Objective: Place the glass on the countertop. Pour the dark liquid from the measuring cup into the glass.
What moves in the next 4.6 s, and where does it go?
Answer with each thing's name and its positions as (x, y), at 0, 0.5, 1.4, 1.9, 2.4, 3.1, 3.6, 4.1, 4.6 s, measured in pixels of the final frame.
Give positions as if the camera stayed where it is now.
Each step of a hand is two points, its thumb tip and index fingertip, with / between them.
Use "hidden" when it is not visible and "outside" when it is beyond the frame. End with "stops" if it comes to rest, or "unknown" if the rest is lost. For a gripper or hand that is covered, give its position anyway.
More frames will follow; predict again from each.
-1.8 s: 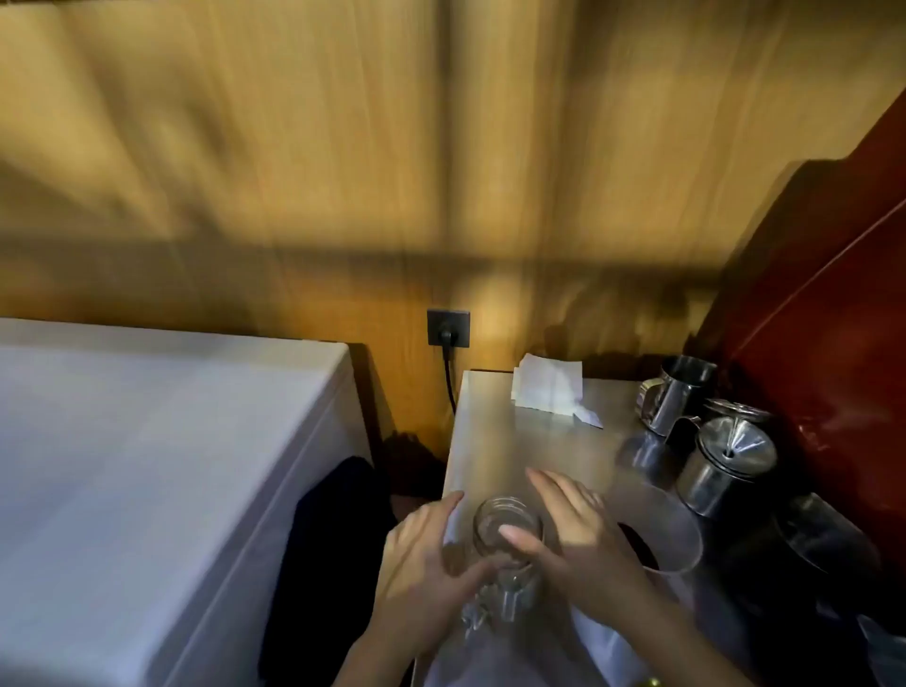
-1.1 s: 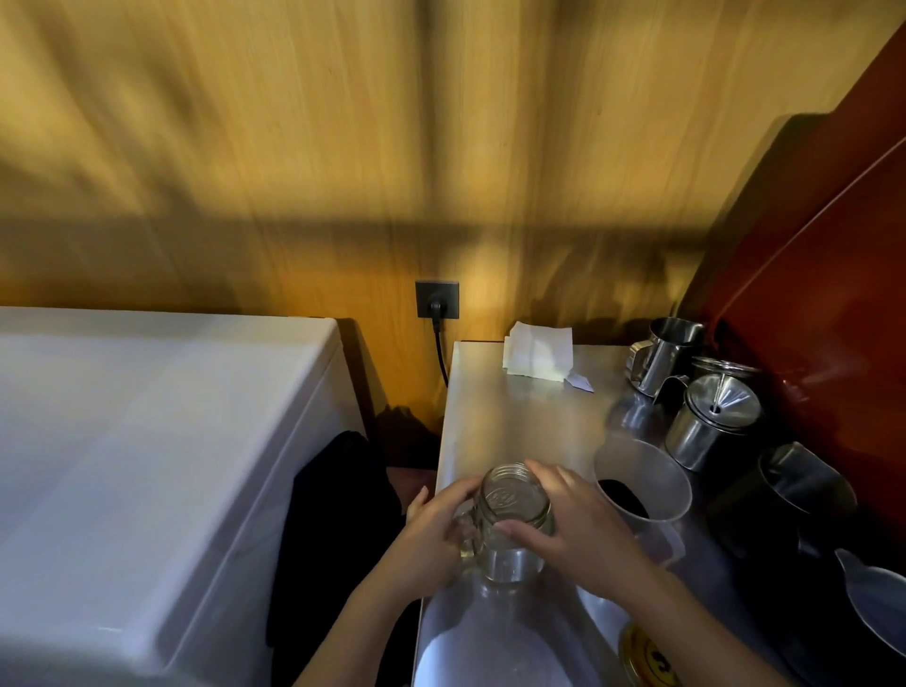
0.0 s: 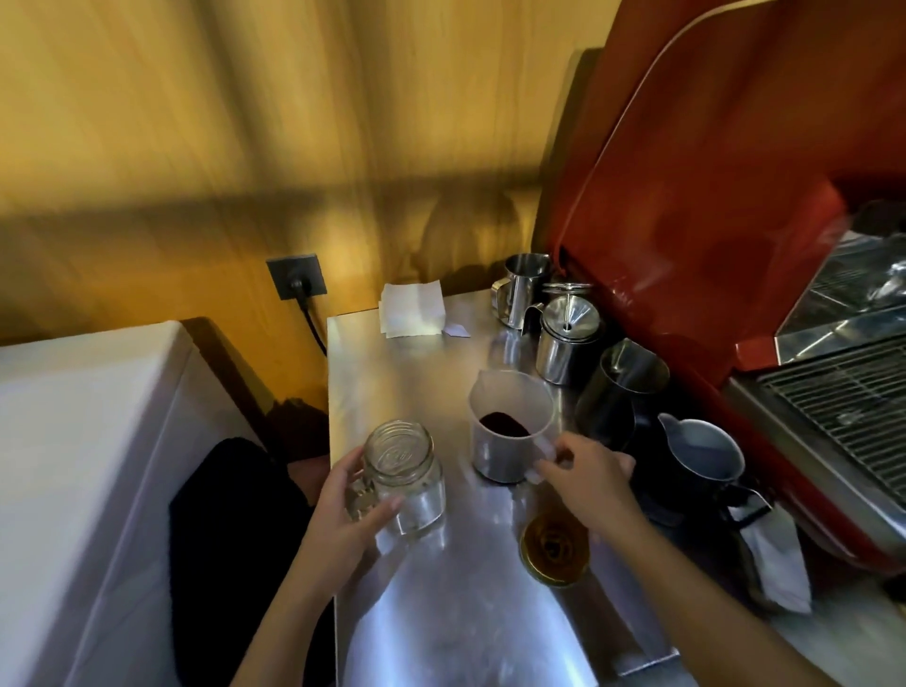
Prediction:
glass mason jar with handle: (405, 477) (403, 480) (435, 471) stops
clear plastic measuring cup: (510, 425) (509, 403) (482, 388) (459, 375) (446, 380) (437, 387) (427, 387) (423, 386) (419, 385)
left hand: (401, 503)/(378, 448) (428, 508)/(390, 441) (465, 491)/(422, 430) stops
right hand: (538, 455)/(548, 467) (551, 383)/(533, 396) (474, 346)/(480, 341) (439, 352)/(450, 335) (423, 372)/(434, 348) (418, 395)/(429, 363) (409, 402)/(422, 369) stops

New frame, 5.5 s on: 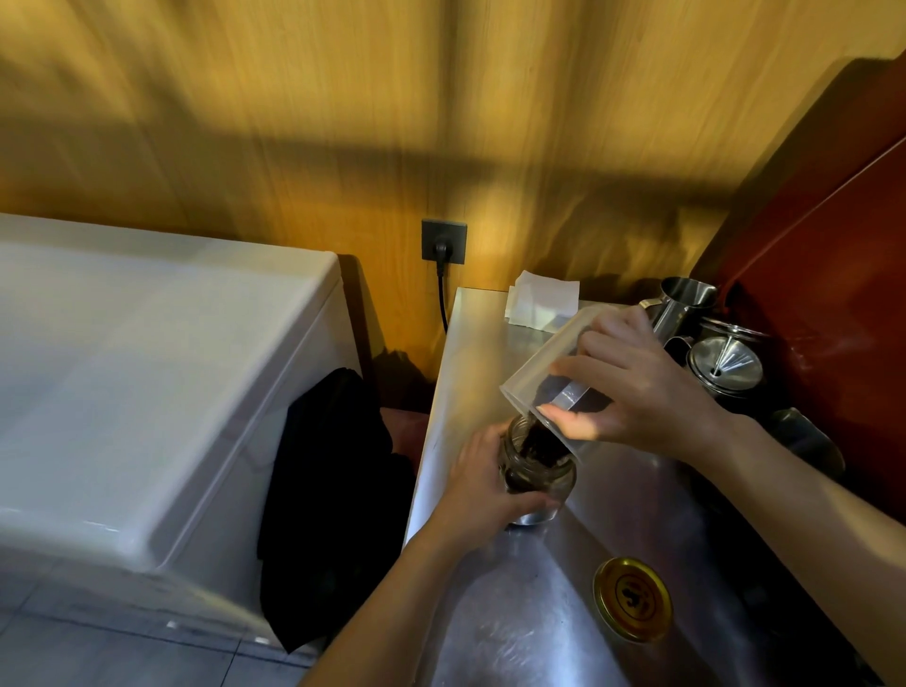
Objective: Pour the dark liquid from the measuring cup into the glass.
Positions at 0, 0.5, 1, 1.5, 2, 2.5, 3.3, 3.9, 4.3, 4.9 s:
clear plastic measuring cup: (566, 381) (562, 379) (558, 377) (554, 377) (552, 381) (553, 382) (557, 393) (556, 397) (560, 398) (589, 398)
right hand: (539, 393)/(558, 365) (539, 392)/(559, 366) (534, 397)/(555, 370) (530, 397)/(555, 375) (529, 405)/(548, 379) (530, 408)/(549, 386) (528, 434)/(541, 405) (529, 441)/(543, 410) (533, 442)/(546, 413) (575, 409)/(595, 379)

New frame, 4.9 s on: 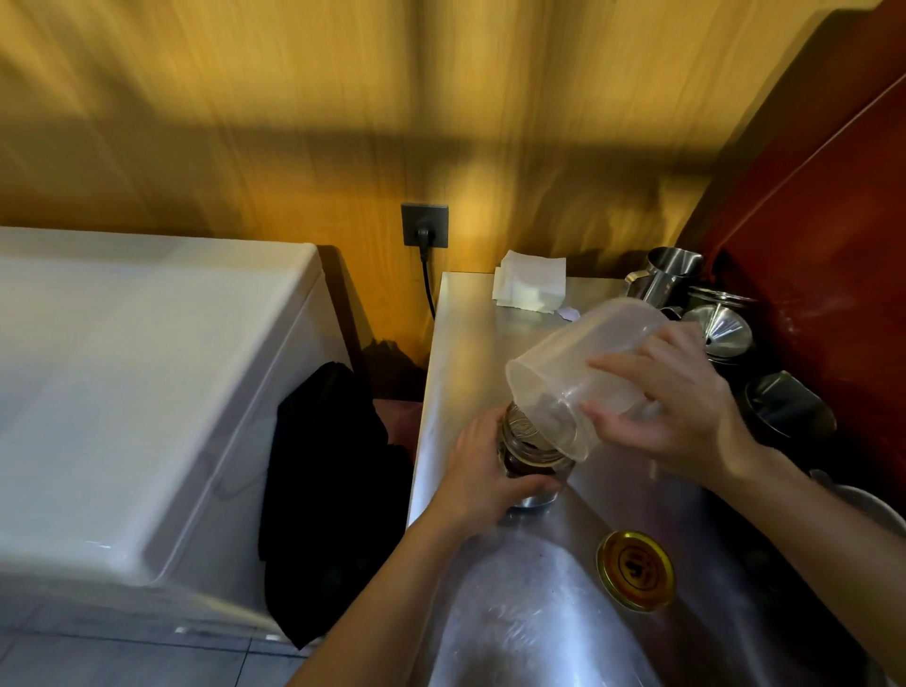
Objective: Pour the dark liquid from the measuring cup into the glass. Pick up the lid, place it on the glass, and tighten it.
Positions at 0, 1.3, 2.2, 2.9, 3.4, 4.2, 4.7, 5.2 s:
glass mason jar with handle: (534, 458) (535, 453) (535, 456) (534, 466) (540, 469) (544, 478) (546, 484) (542, 492)
clear plastic measuring cup: (586, 377) (689, 450) stops
gold metal jar lid: (636, 569) (636, 569) (624, 504) (543, 428) (544, 434) (549, 441) (552, 452) (547, 454)
left hand: (563, 483)/(538, 412) (563, 487)/(529, 416) (569, 486)/(518, 414) (561, 491)/(523, 424) (568, 491)/(533, 437) (568, 502)/(540, 429) (569, 506)/(544, 423) (548, 514)/(548, 430)
right hand: (573, 389)/(591, 356) (674, 493)/(680, 501) (600, 541)/(614, 464) (530, 462)/(525, 399) (526, 467)/(533, 403) (538, 482)/(528, 412) (553, 484)/(506, 430) (529, 490)/(515, 431)

